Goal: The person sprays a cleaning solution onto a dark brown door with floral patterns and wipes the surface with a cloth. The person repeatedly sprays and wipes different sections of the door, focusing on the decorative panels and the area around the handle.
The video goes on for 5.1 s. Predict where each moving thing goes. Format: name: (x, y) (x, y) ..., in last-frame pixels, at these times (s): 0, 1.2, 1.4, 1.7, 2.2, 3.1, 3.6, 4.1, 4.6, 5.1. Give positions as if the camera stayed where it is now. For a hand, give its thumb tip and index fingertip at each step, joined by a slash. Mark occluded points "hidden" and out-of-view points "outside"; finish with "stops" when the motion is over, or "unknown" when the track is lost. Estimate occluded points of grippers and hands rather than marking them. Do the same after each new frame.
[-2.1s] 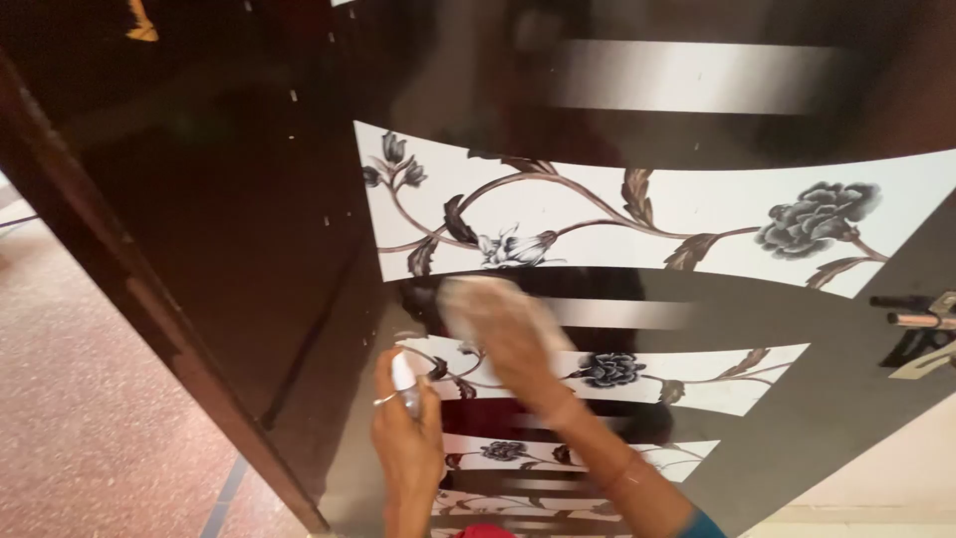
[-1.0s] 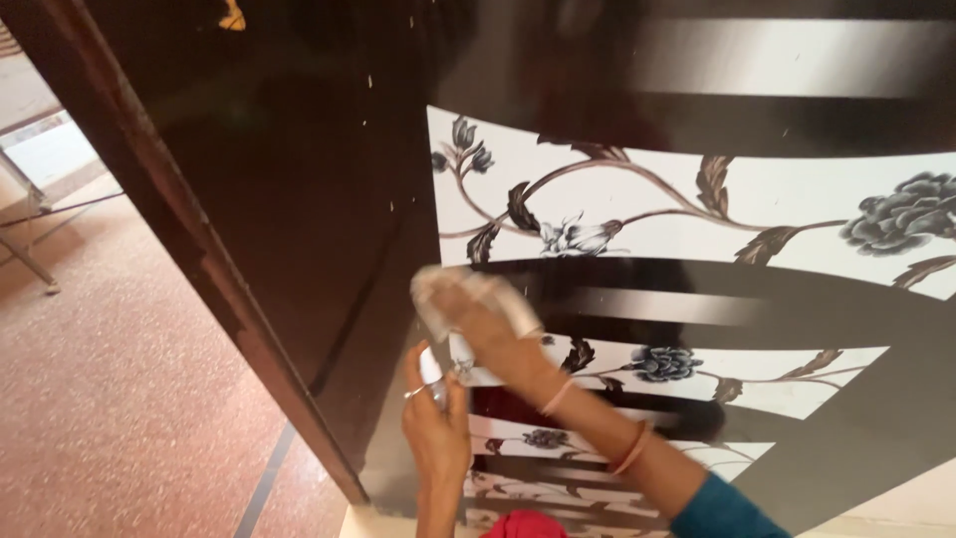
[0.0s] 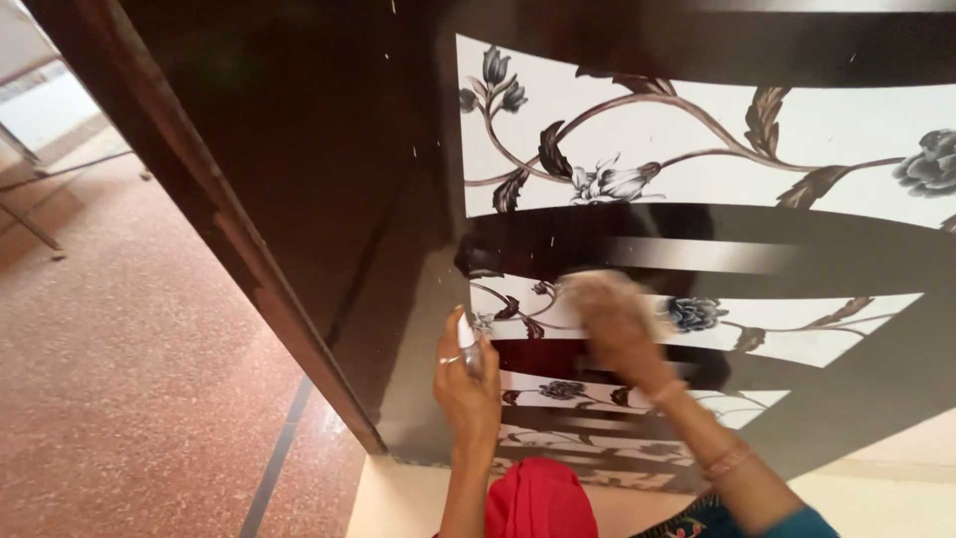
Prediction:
small clear spray bottle with white nozzle: (469, 347) (538, 344) (536, 346) (496, 348) (561, 313) (867, 248) outside outside outside outside
beige wiping cloth: (609, 306) (749, 329) (772, 346) (534, 342) (800, 257) outside outside outside outside outside
left hand: (481, 337)/(458, 308) (558, 343)/(527, 304) (551, 346)/(529, 306) (514, 346)/(484, 311) (576, 313)/(549, 273) (865, 261)/(897, 189) outside outside outside outside
right hand: (601, 318)/(574, 289) (714, 329)/(736, 299) (734, 341)/(795, 328) (514, 357)/(514, 322) (751, 264)/(771, 224) outside outside outside outside outside

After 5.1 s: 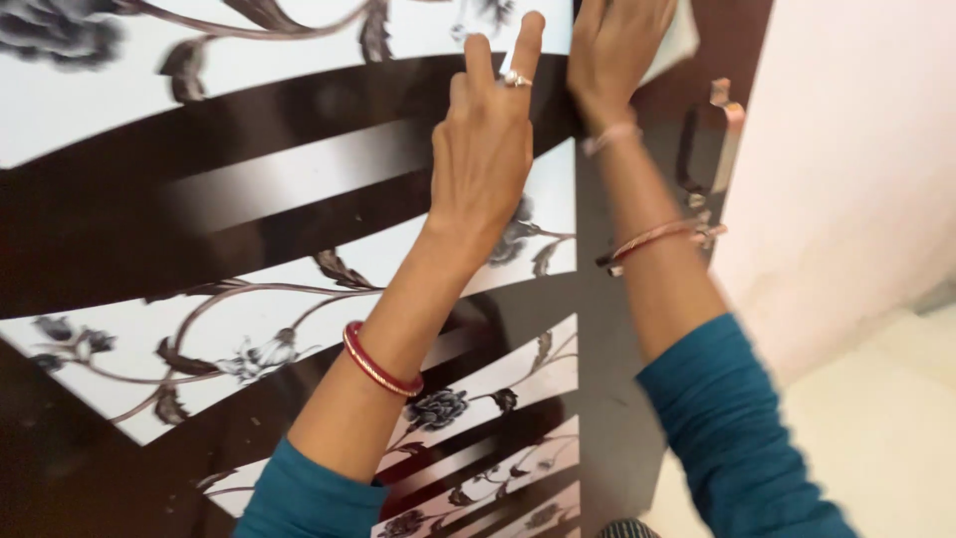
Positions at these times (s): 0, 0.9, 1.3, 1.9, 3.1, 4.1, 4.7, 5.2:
small clear spray bottle with white nozzle: (509, 72) (531, 103) (544, 153) (515, 215) (540, 364) (524, 403) (523, 453) (503, 464)
beige wiping cloth: (657, 33) (646, 171) (658, 201) (603, 205) (604, 369) (590, 326) (580, 391) (556, 438)
left hand: (497, 110)/(523, 15) (528, 129)/(545, 55) (529, 174)/(557, 113) (528, 236)/(526, 178) (548, 371)/(539, 333) (526, 418)/(518, 380) (524, 472)/(517, 429) (512, 501)/(508, 463)
right hand: (599, 7)/outside (628, 144)/(671, 119) (637, 182)/(678, 160) (581, 204)/(623, 184) (592, 355)/(624, 342) (577, 340)/(594, 317) (565, 393)/(589, 379) (547, 426)/(575, 409)

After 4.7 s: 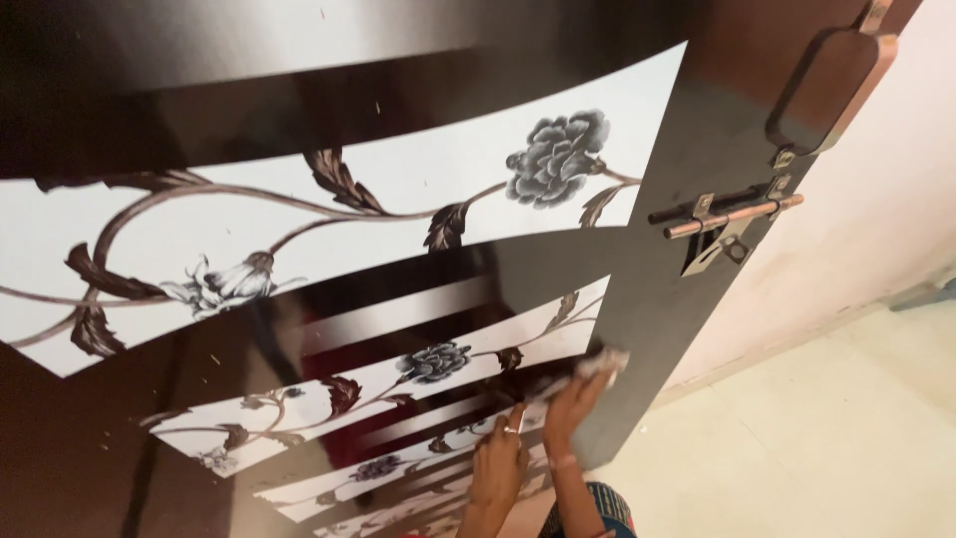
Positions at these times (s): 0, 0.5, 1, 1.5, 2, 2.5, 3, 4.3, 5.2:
small clear spray bottle with white nozzle: (520, 427) (497, 437) (473, 447) (448, 457) (423, 472) (394, 486) (341, 507) (209, 503) outside
beige wiping cloth: (597, 371) (563, 420) (543, 297) (523, 400) (475, 385) (454, 378) (417, 446) (244, 377) (72, 318)
left hand: (518, 448)/(518, 400) (497, 473)/(498, 431) (483, 455)/(480, 413) (455, 477)/(445, 430) (431, 487)/(417, 440) (403, 495)/(386, 453) (352, 506)/(327, 472) (229, 504)/(186, 475) outside
right hand: (581, 370)/(610, 358) (556, 406)/(590, 391) (518, 316)/(551, 281) (494, 409)/(530, 389) (454, 396)/(443, 371) (452, 376)/(406, 382) (418, 443)/(392, 433) (251, 374)/(187, 367) (101, 357)/outside

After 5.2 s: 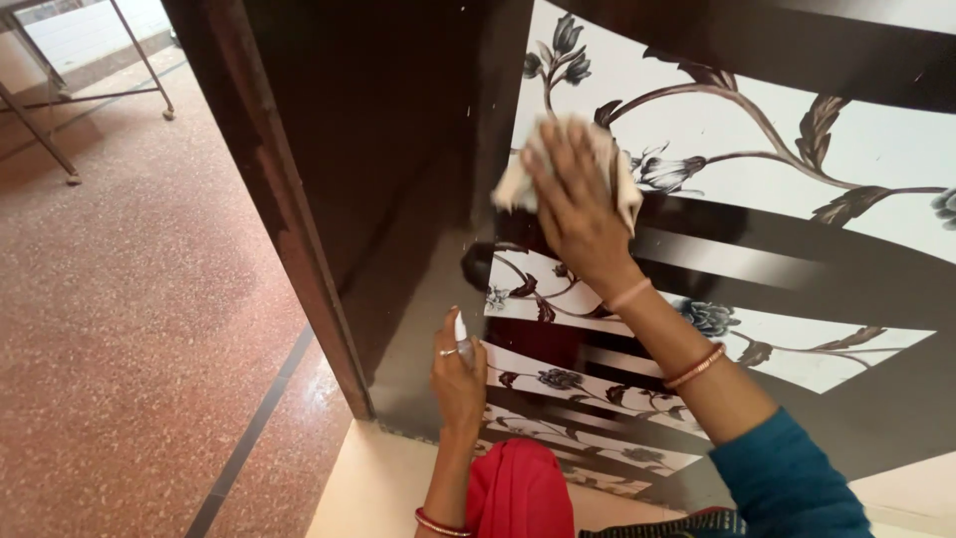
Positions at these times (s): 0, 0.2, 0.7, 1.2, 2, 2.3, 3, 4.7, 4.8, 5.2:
small clear spray bottle with white nozzle: (463, 341) (453, 352) (431, 345) (423, 361) (400, 323) (364, 250) (389, 258) (540, 196) (545, 208) (538, 223)
beige wiping cloth: (571, 172) (524, 230) (497, 294) (454, 312) (440, 293) (389, 109) (471, 155) hidden outside (510, 7)
left hand: (474, 339)/(456, 310) (466, 351)/(444, 321) (443, 346)/(424, 314) (436, 362)/(409, 330) (415, 327)/(386, 295) (384, 258)/(350, 221) (407, 263)/(373, 219) (557, 198)/(535, 142) (566, 205)/(543, 152) (555, 221)/(533, 169)
right hand: (546, 206)/(531, 168) (537, 239)/(499, 206) (486, 295)/(467, 289) (452, 333)/(422, 307) (461, 310)/(411, 293) (402, 160)/(344, 117) (464, 161)/(419, 145) outside outside (478, 49)/outside

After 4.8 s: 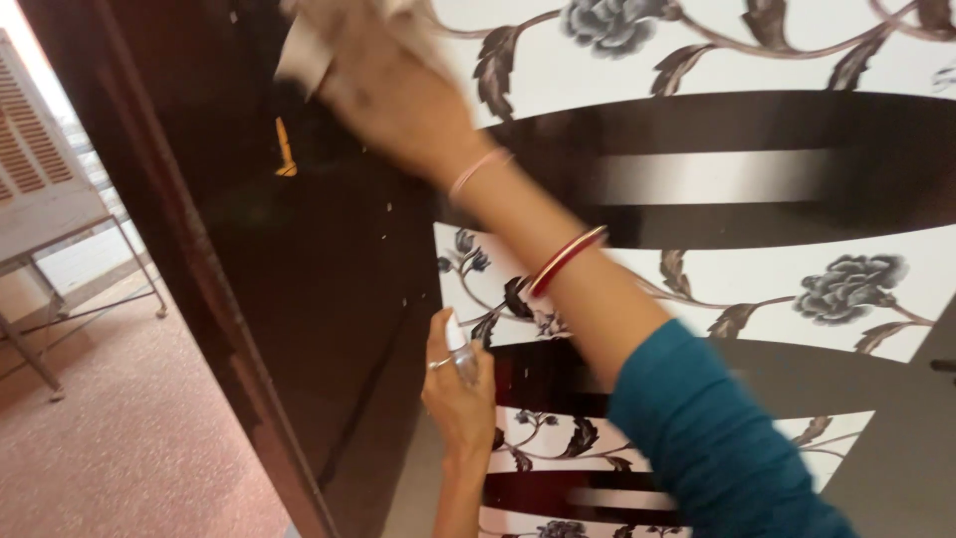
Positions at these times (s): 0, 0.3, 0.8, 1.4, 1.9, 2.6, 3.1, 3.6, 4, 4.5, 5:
small clear spray bottle with white nozzle: (460, 348) (456, 362) (503, 340) (558, 320) (614, 313) (663, 280) (716, 266) (647, 268) (647, 280) (693, 289) (723, 309)
beige wiping cloth: (358, 37) (395, 224) (499, 180) (614, 131) (660, 271) (732, 182) (914, 42) outside (582, 48) outside (799, 169)
left hand: (477, 342)/(447, 308) (471, 357)/(441, 322) (520, 343)/(497, 301) (571, 332)/(555, 277) (625, 322)/(609, 271) (676, 287)/(660, 233) (730, 271)/(717, 211) (662, 273)/(649, 222) (662, 279)/(643, 230) (711, 294)/(696, 241) (737, 312)/(723, 256)
right hand: (329, 86)/(314, 29) (380, 252)/(339, 201) (518, 32)/(522, 9) (603, 155)/(590, 111) (625, 294)/(612, 245) (688, 224)/(688, 171) (838, 40)/outside outside (567, 93)/(543, 37) outside (756, 202)/(756, 153)

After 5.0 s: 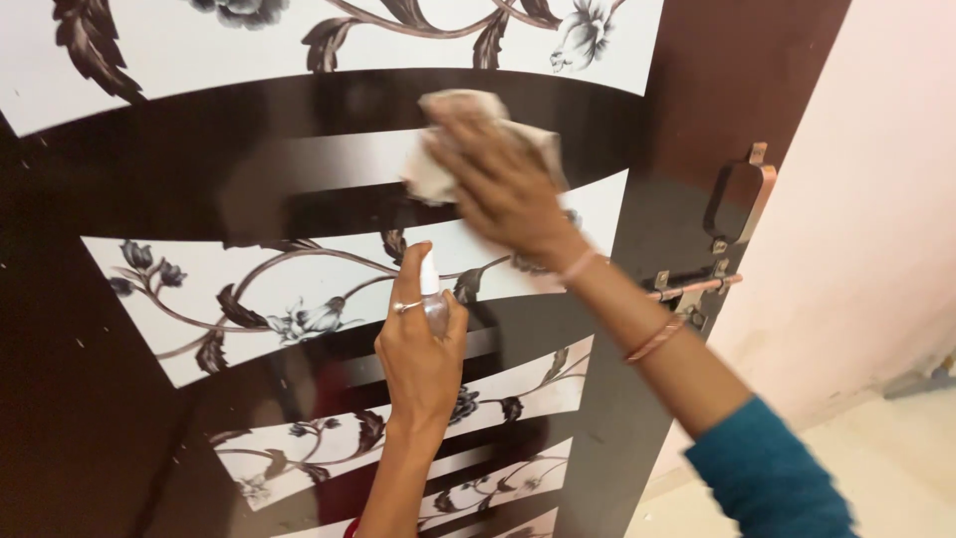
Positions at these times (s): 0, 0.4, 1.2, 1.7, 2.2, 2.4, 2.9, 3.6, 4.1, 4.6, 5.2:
small clear spray bottle with white nozzle: (433, 294) (505, 287) (456, 305) (462, 291) (477, 269) (481, 269) (474, 244) (537, 231) (537, 233) (528, 229) (543, 87)
beige wiping cloth: (478, 146) (638, 170) (467, 280) (655, 133) (634, 85) (694, 163) (532, 106) (753, 74) (741, 54) (713, 166) (633, 139)
left hand: (447, 294)/(420, 244) (518, 286)/(497, 236) (473, 309)/(446, 249) (477, 296)/(456, 242) (487, 270)/(472, 214) (490, 272)/(480, 222) (485, 244)/(467, 186) (543, 238)/(538, 181) (541, 243)/(537, 185) (535, 237)/(528, 180) (537, 119)/(542, 37)
right hand: (457, 182)/(435, 135) (598, 180)/(633, 131) (456, 304)/(451, 258) (598, 140)/(630, 102) (605, 89)/(631, 33) (674, 164)/(710, 129) (507, 136)/(503, 84) (725, 70)/(766, 37) (709, 54)/(752, 29) (698, 157)/(739, 130) (602, 154)/(598, 105)

